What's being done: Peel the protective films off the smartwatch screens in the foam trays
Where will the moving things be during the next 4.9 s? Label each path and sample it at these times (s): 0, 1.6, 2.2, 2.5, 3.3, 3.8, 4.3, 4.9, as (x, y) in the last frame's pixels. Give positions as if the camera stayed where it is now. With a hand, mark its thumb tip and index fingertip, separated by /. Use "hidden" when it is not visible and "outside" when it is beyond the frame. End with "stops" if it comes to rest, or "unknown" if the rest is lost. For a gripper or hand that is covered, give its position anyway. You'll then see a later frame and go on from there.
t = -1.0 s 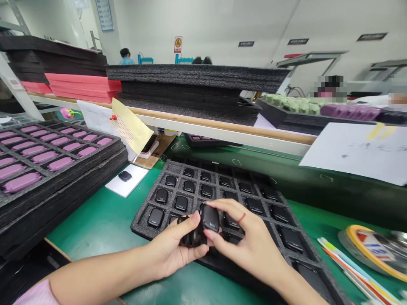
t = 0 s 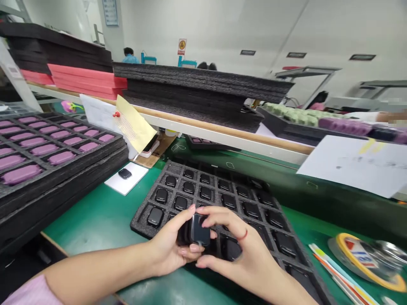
black smartwatch: (200, 230) (203, 232) (206, 235) (209, 225) (252, 182) (259, 179) (259, 183) (236, 178)
black smartwatch: (189, 232) (193, 240) (191, 234) (194, 231) (192, 235) (197, 236) (199, 238) (198, 228)
black smartwatch: (182, 235) (186, 242) (184, 237) (185, 235) (184, 237) (186, 240) (188, 240) (186, 234)
left hand: (197, 203)/(207, 229) (203, 212)/(215, 237) (204, 210)/(213, 237) (201, 208)/(202, 225) (208, 226)/(200, 228) (207, 216)/(207, 230) (205, 212)/(209, 231) (197, 201)/(208, 223)
right hand: (199, 248)/(204, 222) (212, 267)/(201, 249) (205, 248)/(209, 221) (208, 231)/(207, 208) (252, 179)/(257, 179) (256, 176)/(259, 176) (257, 178)/(262, 178) (198, 243)/(204, 239)

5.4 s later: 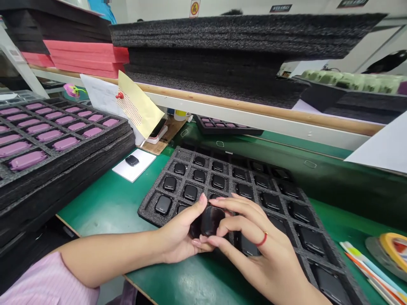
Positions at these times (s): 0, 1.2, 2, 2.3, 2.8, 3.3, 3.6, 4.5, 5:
black smartwatch: (212, 220) (217, 231) (217, 227) (227, 240) (223, 234) (241, 165) (244, 157) (239, 159) (239, 159)
black smartwatch: (196, 227) (198, 233) (199, 230) (202, 227) (201, 232) (201, 228) (206, 227) (213, 226) (216, 228)
clear protective film: (212, 220) (267, 183) (217, 224) hidden hidden hidden hidden hidden hidden
clear protective film: hidden hidden hidden hidden hidden (202, 228) (207, 227) (249, 207) (242, 200)
left hand: (209, 192)/(223, 221) (214, 197)/(237, 225) (214, 199)/(223, 228) (221, 207)/(218, 229) (219, 200)/(235, 248) (222, 203)/(216, 219) (224, 203)/(222, 229) (212, 193)/(230, 225) (213, 196)/(233, 225)
right hand: (213, 232)/(219, 231) (281, 207)/(292, 206) (222, 244)/(218, 227) (212, 246)/(216, 216) (209, 247)/(216, 213) (230, 165)/(235, 161) (235, 152)/(236, 150) (267, 200)/(266, 212) (255, 213)/(253, 215)

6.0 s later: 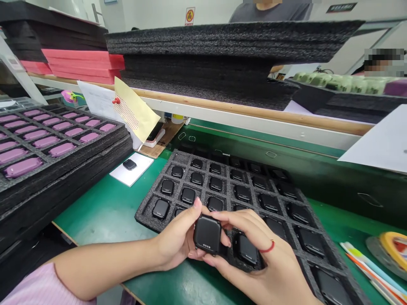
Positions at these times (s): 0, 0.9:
black smartwatch: (207, 235) (186, 158)
left hand: (205, 196)/(217, 225) (230, 228)/(217, 243)
right hand: (208, 245)/(213, 216) (182, 163)/(185, 155)

